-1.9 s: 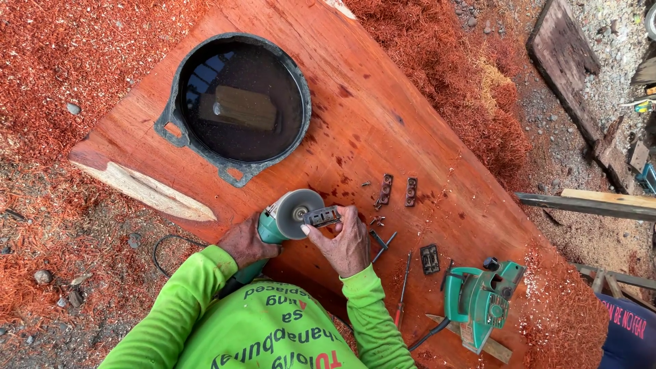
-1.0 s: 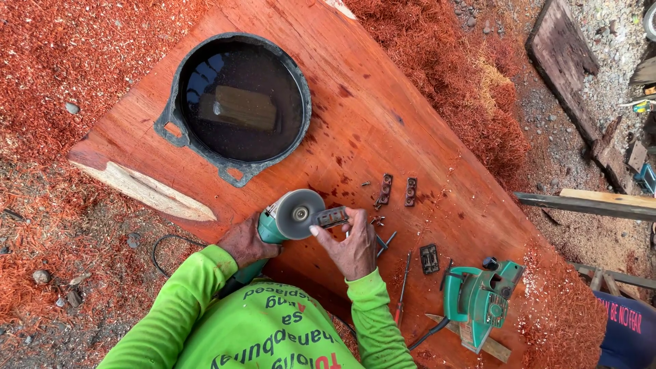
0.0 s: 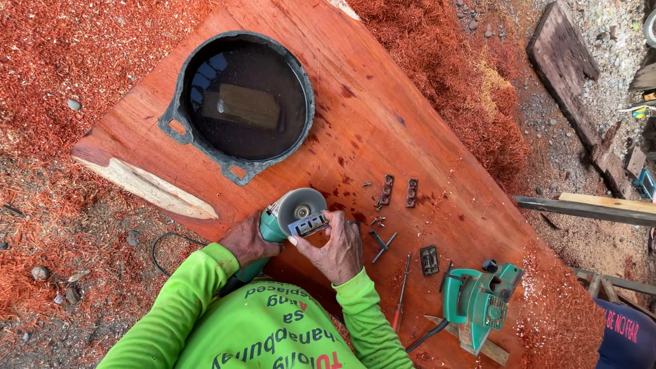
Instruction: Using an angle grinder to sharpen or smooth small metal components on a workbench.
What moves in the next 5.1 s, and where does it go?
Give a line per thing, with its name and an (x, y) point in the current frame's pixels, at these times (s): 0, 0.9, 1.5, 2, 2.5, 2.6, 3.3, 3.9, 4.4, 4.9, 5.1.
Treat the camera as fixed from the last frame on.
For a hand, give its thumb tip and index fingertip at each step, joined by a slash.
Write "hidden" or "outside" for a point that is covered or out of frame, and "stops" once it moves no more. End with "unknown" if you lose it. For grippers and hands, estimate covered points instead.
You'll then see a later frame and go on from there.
metal planer blade in holder: (309, 224) (317, 220) (324, 216) (317, 221) (308, 224) (308, 225) (316, 221) (323, 217) (335, 212) (383, 233) (382, 233)
right hand: (290, 243)/(324, 216) (299, 236)/(330, 212) (306, 230)/(336, 211) (301, 239)/(332, 211) (291, 244)/(323, 214) (290, 244)/(322, 215) (298, 240)/(329, 212) (305, 232)/(335, 210) (317, 225)/(346, 207) (410, 237)/(364, 223) (410, 236)/(368, 225)

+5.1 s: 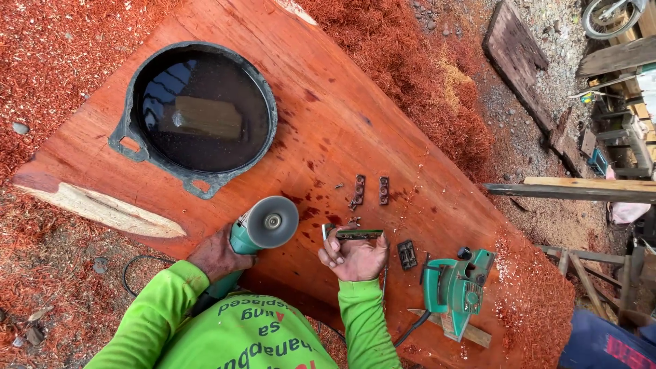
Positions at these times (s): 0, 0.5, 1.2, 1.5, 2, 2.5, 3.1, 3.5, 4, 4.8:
green angle grinder: (249, 235) (252, 236) (252, 236) (252, 236) (252, 236) (252, 236) (248, 226) (244, 218) (243, 221) (251, 226)
metal planer blade in holder: (359, 235) (355, 235) (353, 234) (353, 235) (350, 231) (350, 231) (307, 157) (220, 139) (216, 108) (374, 168)
left hand: (267, 258)/(250, 235) (266, 258)/(249, 237) (266, 259)/(250, 238) (265, 258)/(250, 238) (264, 258)/(249, 238) (261, 258)/(249, 237) (245, 249)/(239, 240) (245, 238)/(230, 236) (244, 245)/(248, 223) (257, 258)/(256, 233)
right hand: (386, 235)/(344, 228) (380, 234)/(349, 228) (375, 232)/(345, 229) (376, 233)/(344, 231) (376, 231)/(342, 225) (375, 232)/(342, 226) (308, 157)/(291, 146) (213, 143)/(234, 142) (218, 87)/(216, 116) (397, 172)/(365, 174)

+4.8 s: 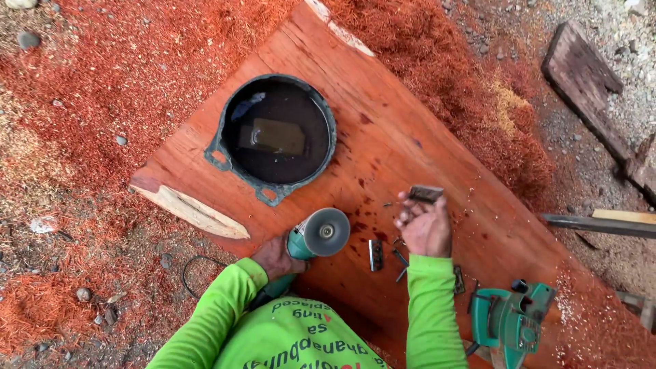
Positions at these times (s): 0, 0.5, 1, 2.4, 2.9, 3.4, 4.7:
metal planer blade in holder: (425, 194) (337, 248) (333, 253) (333, 250) (337, 248) (345, 244) (333, 248)
left hand: (307, 272)/(307, 248) (310, 274)/(300, 252) (311, 275)/(298, 253) stops
right hand: (449, 198)/(415, 199) (317, 263)/(352, 234) (314, 267)/(348, 240) (314, 264)/(346, 239) (318, 261)/(351, 239) (326, 256)/(359, 236) (314, 261)/(347, 238)

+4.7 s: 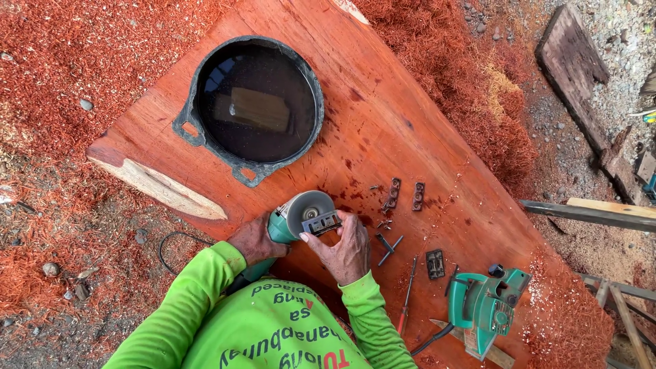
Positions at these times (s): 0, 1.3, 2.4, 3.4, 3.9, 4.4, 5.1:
metal planer blade in holder: (322, 223) (321, 223) (334, 216) (344, 213) (334, 215) (325, 219) (320, 223)
right hand: (302, 236)/(336, 213) (301, 237)/(336, 213) (313, 228)/(348, 208) (325, 223)/(359, 208) (314, 227)/(349, 209) (307, 233)/(341, 210) (300, 237)/(335, 212)

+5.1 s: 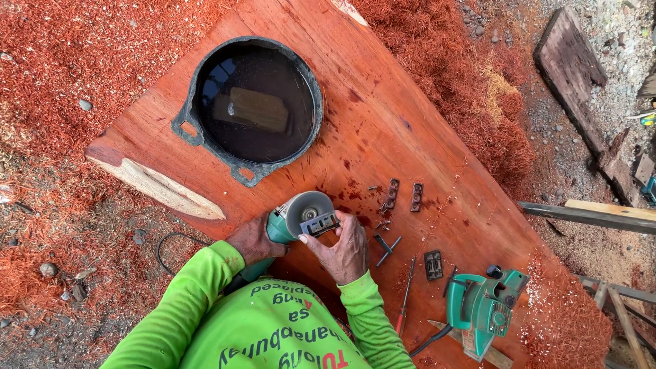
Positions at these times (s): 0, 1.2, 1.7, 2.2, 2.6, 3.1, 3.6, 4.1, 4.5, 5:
metal planer blade in holder: (320, 224) (316, 227) (323, 224) (330, 220) (356, 216) (402, 240) (399, 243) (398, 243) (396, 241) (393, 240)
right hand: (300, 239)/(335, 214) (297, 243)/(332, 216) (303, 239)/(338, 214) (312, 233)/(345, 211) (351, 221)/(359, 209) (433, 247)/(384, 235) (428, 250)/(386, 232) (428, 246)/(390, 236) (425, 243)/(390, 234) (422, 241)/(387, 226)

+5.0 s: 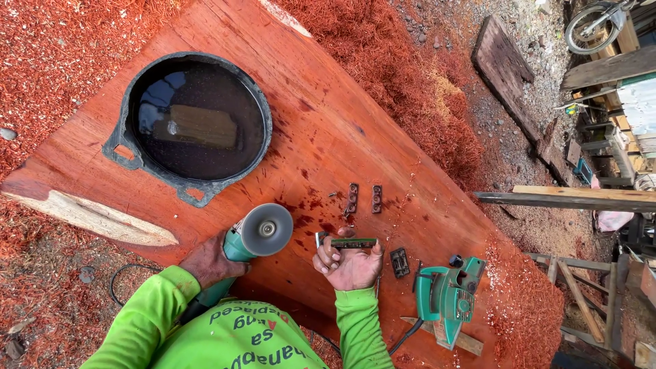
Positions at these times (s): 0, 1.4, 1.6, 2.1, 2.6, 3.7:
metal planer blade in holder: (354, 243) (332, 236) (335, 237) (335, 239) (337, 238) (329, 240)
right hand: (381, 240)/(346, 230) (346, 229)/(332, 225) (341, 233)/(335, 224) (341, 236)/(335, 226) (342, 234)/(339, 225) (336, 238)/(345, 228)

